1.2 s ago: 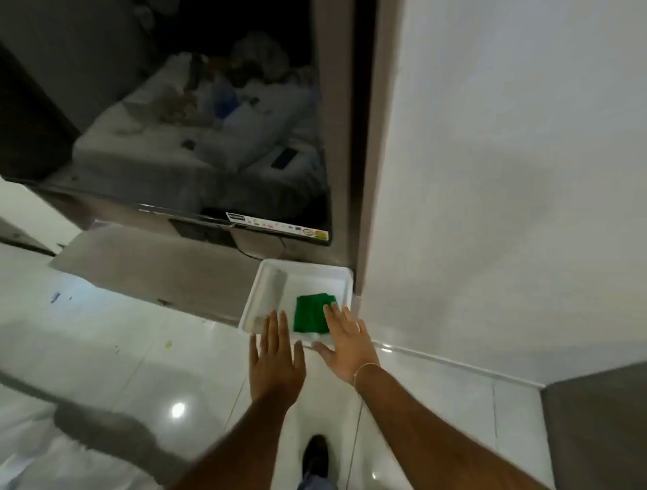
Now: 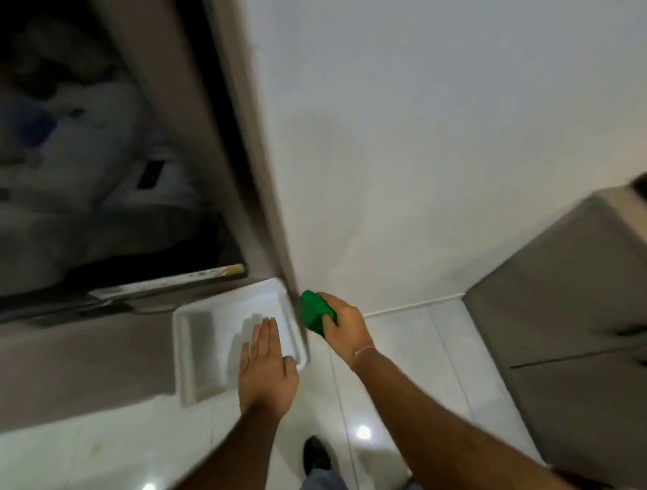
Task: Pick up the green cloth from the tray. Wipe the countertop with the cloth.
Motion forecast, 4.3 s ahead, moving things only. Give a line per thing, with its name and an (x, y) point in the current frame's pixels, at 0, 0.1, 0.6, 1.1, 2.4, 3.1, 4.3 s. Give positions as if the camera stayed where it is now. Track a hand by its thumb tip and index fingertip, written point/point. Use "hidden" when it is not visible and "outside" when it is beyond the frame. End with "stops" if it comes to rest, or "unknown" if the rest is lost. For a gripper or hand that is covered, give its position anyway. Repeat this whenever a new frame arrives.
green cloth: (315, 312) (370, 313) outside outside outside outside outside
left hand: (286, 353)/(267, 319) (332, 342)/(320, 308) outside outside outside outside outside
right hand: (330, 320)/(318, 299) (386, 318)/(370, 297) outside outside outside outside outside

